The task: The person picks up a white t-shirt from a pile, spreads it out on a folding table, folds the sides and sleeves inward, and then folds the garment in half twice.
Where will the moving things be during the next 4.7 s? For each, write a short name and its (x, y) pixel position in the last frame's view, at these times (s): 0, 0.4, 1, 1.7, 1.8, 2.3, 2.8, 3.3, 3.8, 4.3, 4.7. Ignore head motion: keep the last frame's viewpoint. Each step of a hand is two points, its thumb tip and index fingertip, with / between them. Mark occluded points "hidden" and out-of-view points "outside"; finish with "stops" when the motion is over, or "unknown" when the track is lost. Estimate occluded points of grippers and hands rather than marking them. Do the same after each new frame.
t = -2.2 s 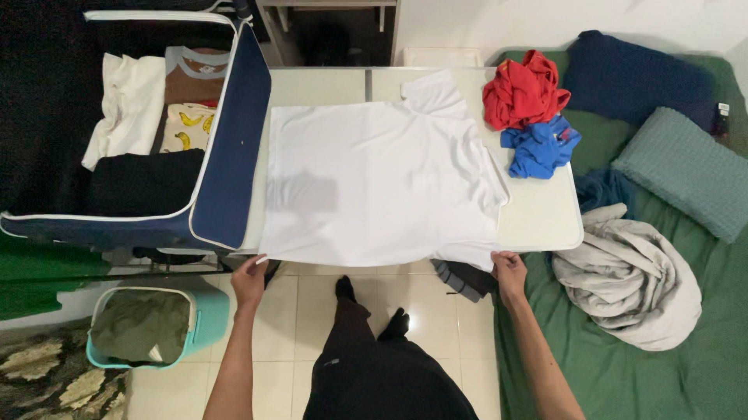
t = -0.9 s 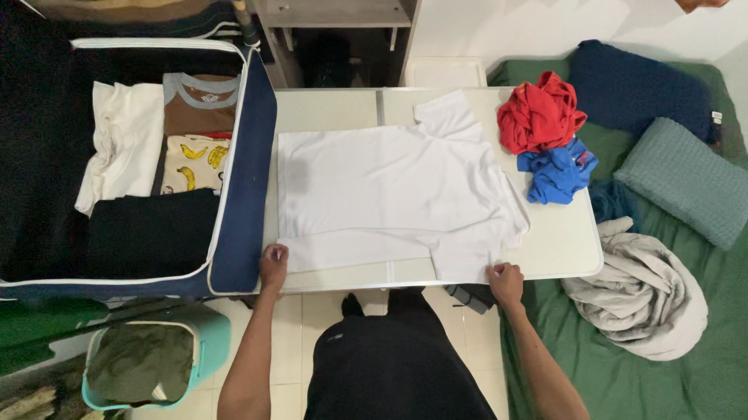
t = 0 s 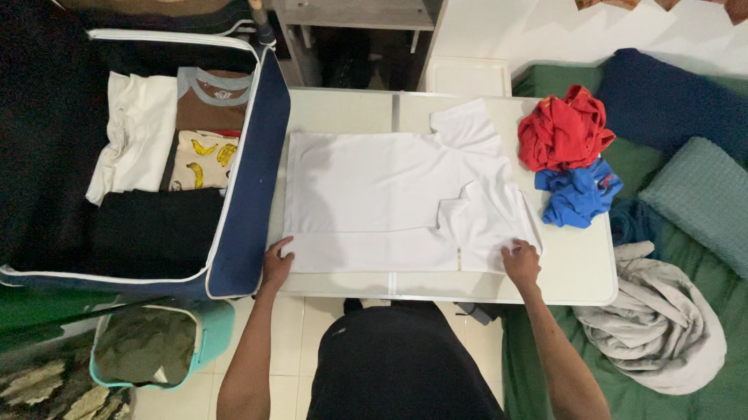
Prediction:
left hand: (292, 255)/(292, 236) (291, 256)/(285, 233) (291, 263)/(293, 238) (295, 263)/(286, 243) (311, 265)/(302, 245) (359, 275)/(353, 254) (325, 276)/(311, 255) (348, 274)/(337, 252) (307, 263)/(291, 245) (382, 278)/(372, 256) (374, 278)/(368, 257)
right hand: (501, 245)/(514, 237) (507, 251)/(517, 250) (510, 257)/(518, 254) (499, 265)/(512, 251) (478, 265)/(489, 250) (380, 286)/(380, 262) (475, 296)/(484, 272) (434, 284)/(445, 260) (449, 290)/(452, 269) (528, 291)/(535, 274) (517, 288)/(516, 273)

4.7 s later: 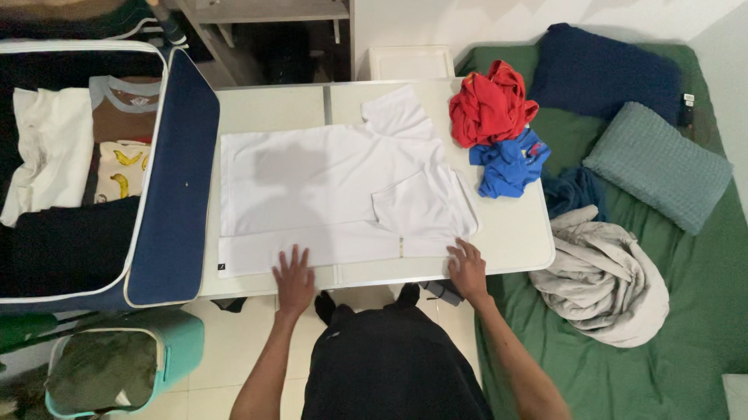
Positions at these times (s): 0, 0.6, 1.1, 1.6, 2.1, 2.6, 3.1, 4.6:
left hand: (312, 268)/(305, 248) (300, 248)/(288, 235) (376, 211)/(373, 205) (375, 201)/(374, 201) (379, 206)/(376, 207) (389, 200)/(383, 198) (382, 243)/(384, 243) (380, 243)/(378, 229)
right hand: (452, 262)/(450, 248) (457, 251)/(457, 245) (437, 209)/(435, 200) (427, 194)/(423, 190) (418, 192)/(419, 189) (436, 190)/(428, 195) (452, 233)/(444, 239) (441, 233)/(438, 233)

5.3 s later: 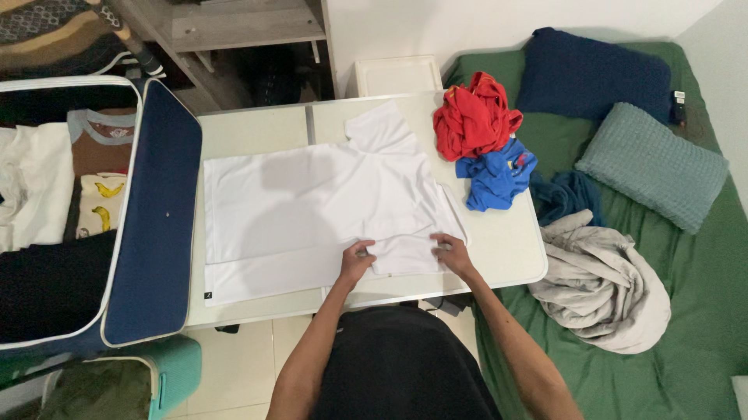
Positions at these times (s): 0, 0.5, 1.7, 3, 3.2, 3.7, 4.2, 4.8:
left hand: (374, 257)/(375, 242) (370, 262)/(370, 239) (376, 268)/(372, 243) (381, 272)/(372, 239) (382, 268)/(378, 238) (381, 270)/(375, 238) (382, 272)/(374, 238) (367, 273)/(356, 245)
right hand: (433, 251)/(430, 237) (435, 260)/(429, 231) (435, 265)/(428, 238) (426, 242)/(427, 219) (412, 258)/(395, 235) (415, 256)/(416, 231) (396, 279)/(393, 256) (433, 280)/(445, 254)

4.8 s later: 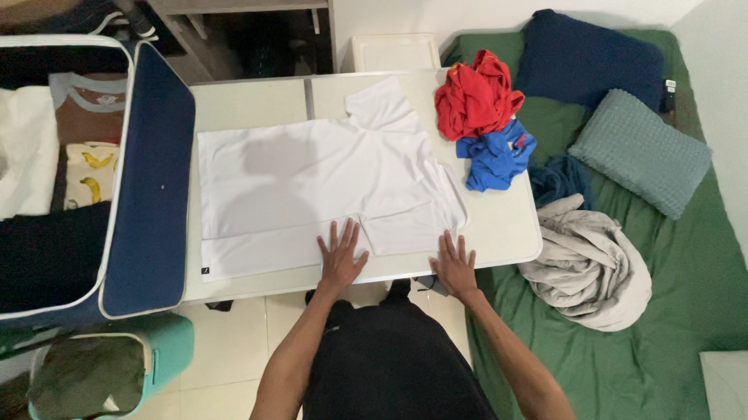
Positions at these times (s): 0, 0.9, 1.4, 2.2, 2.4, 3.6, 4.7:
white t-shirt: (328, 187) (328, 187) (328, 195) stops
left hand: (366, 253)/(355, 225) (228, 279)/(213, 265) (227, 292)/(221, 269) (244, 289)/(233, 268) (262, 279)/(252, 259) (226, 264)/(226, 243) (222, 252)/(217, 237)
right hand: (431, 261)/(443, 236) (440, 253)/(458, 243) (445, 252)/(452, 250) (452, 261)/(462, 255) (421, 257)/(423, 243) (437, 235)/(434, 221) (431, 225)/(435, 216)

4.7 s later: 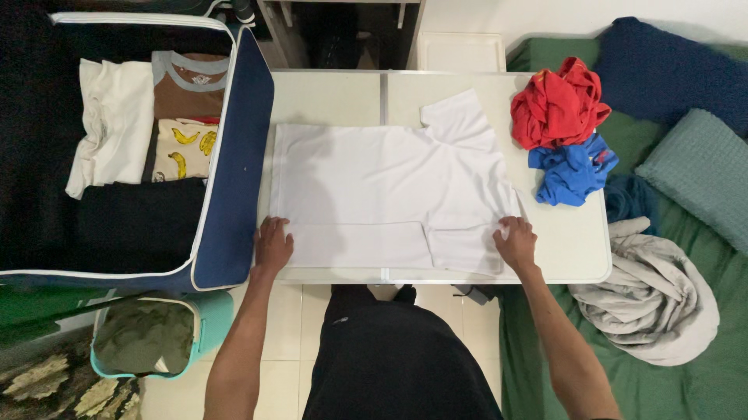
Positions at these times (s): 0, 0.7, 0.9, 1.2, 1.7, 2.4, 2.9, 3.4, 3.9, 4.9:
white t-shirt: (397, 195) (397, 196) (397, 196) (398, 196) (399, 201) (401, 207) (394, 208) stops
left hand: (290, 236)/(286, 221) (325, 260)/(313, 239) (304, 265)/(289, 247) (312, 265)/(294, 247) (313, 274)/(293, 254) (314, 267)/(299, 249) (295, 223)/(288, 217) (290, 182)/(270, 171) (297, 162)/(289, 168) (285, 134)/(278, 135)
right hand: (497, 232)/(502, 223) (451, 259)/(461, 237) (478, 264)/(485, 245) (526, 262)/(544, 258) (530, 270)/(532, 267) (528, 252)/(540, 250) (518, 206)/(520, 206) (487, 164)/(492, 156) (473, 159)/(487, 156) (494, 137)/(490, 139)

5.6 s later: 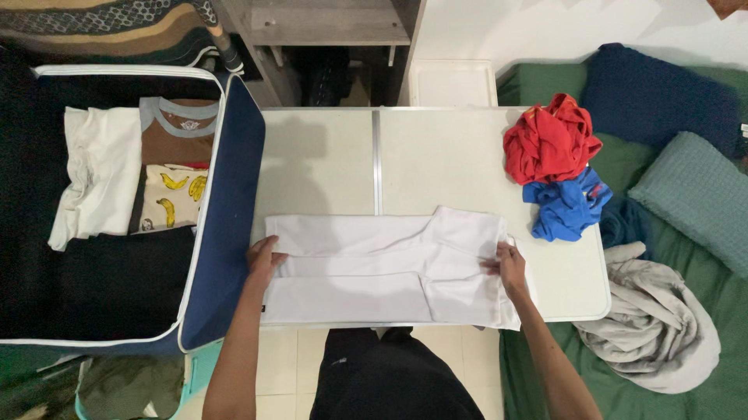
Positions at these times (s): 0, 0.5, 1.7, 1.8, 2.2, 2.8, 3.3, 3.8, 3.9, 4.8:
left hand: (277, 237)/(277, 234) (278, 244)/(276, 234) (281, 237)/(272, 231) (284, 234)/(275, 227) (282, 220)/(281, 224) (277, 216)/(274, 215) (272, 216)/(268, 217) (276, 220)/(268, 220) (281, 224)/(265, 215) (276, 239)/(278, 211)
right hand: (502, 244)/(497, 243) (506, 249)/(499, 245) (507, 233)/(512, 233) (501, 226)/(510, 224) (511, 224)/(514, 228) (501, 223)/(508, 215) (495, 225)/(497, 209) (498, 218)/(496, 207) (495, 220)/(494, 211) (499, 244)/(495, 213)

